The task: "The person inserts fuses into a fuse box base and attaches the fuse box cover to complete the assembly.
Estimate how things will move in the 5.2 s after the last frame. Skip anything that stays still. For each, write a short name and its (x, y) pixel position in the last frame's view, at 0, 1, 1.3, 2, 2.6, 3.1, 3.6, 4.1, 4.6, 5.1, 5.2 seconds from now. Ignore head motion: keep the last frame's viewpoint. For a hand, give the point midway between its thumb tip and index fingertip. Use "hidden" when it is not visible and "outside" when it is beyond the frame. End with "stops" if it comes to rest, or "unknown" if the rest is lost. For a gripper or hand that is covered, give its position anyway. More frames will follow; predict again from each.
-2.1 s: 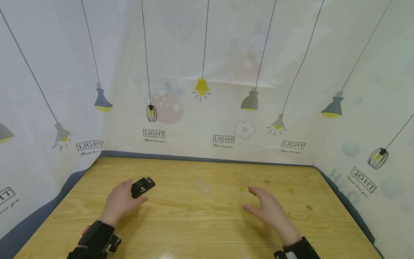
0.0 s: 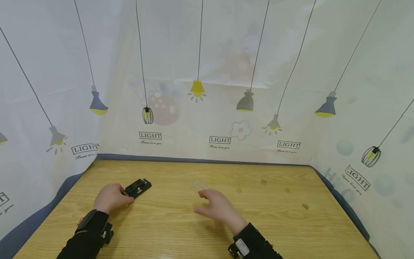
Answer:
black fuse box base: (137, 189) (154, 187) (162, 192) (180, 202) (195, 207) (208, 208) (212, 209) stops
left hand: (133, 193) (149, 191) (157, 195) (172, 204) (187, 207) (199, 207) (203, 207) stops
right hand: (197, 197) (186, 190) (187, 190) (192, 195) (206, 201) (218, 204) (222, 207) stops

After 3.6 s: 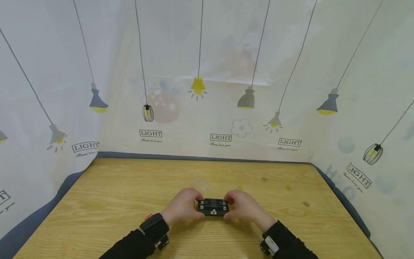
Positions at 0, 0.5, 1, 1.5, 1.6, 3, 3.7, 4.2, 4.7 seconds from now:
right hand: (223, 205) (225, 206) (224, 207) (224, 207) (224, 205) (239, 182) stops

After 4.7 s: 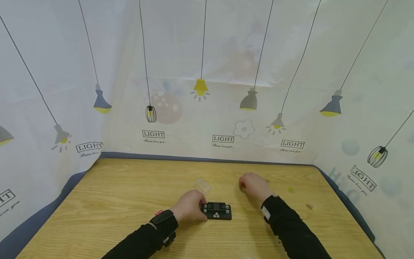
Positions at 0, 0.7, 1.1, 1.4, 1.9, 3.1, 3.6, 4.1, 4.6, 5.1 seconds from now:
small yellow blade fuse: (243, 189) (243, 189) (241, 189) (240, 189) (237, 188) (217, 195) (212, 199) (211, 201) stops
right hand: (240, 185) (241, 185) (242, 185) (241, 185) (237, 183) (218, 190) (214, 193) (213, 195) stops

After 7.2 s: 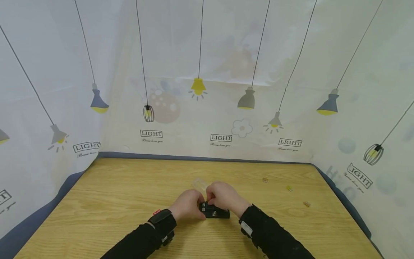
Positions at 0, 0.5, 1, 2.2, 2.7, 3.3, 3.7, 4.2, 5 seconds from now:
right hand: (210, 198) (210, 198) (209, 196) (247, 187) (263, 188) (284, 188) (292, 189) (298, 195) (300, 199)

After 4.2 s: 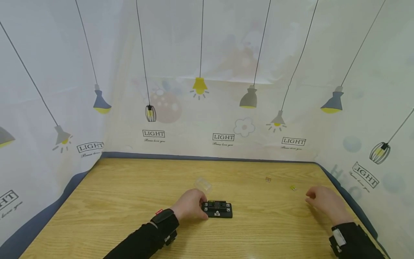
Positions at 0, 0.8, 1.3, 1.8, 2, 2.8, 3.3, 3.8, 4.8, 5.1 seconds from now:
small amber blade fuse: hidden (309, 204) (309, 205) (308, 204) (308, 203) (307, 201) (296, 198) (279, 194) (246, 195) (236, 198)
right hand: (302, 194) (304, 199) (304, 200) (305, 200) (305, 200) (302, 198) (292, 194) (276, 190) (245, 190) (235, 192)

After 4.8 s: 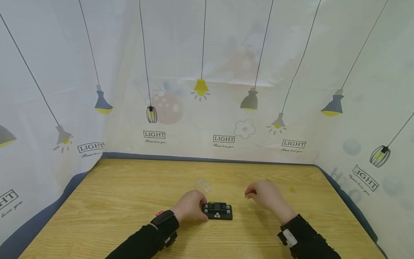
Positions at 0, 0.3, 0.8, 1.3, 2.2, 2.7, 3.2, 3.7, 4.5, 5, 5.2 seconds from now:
small amber blade fuse: (246, 197) (236, 199) (223, 202) (216, 204) hidden hidden hidden hidden hidden hidden hidden
right hand: (245, 192) (235, 193) (222, 196) (216, 198) (211, 201) stops

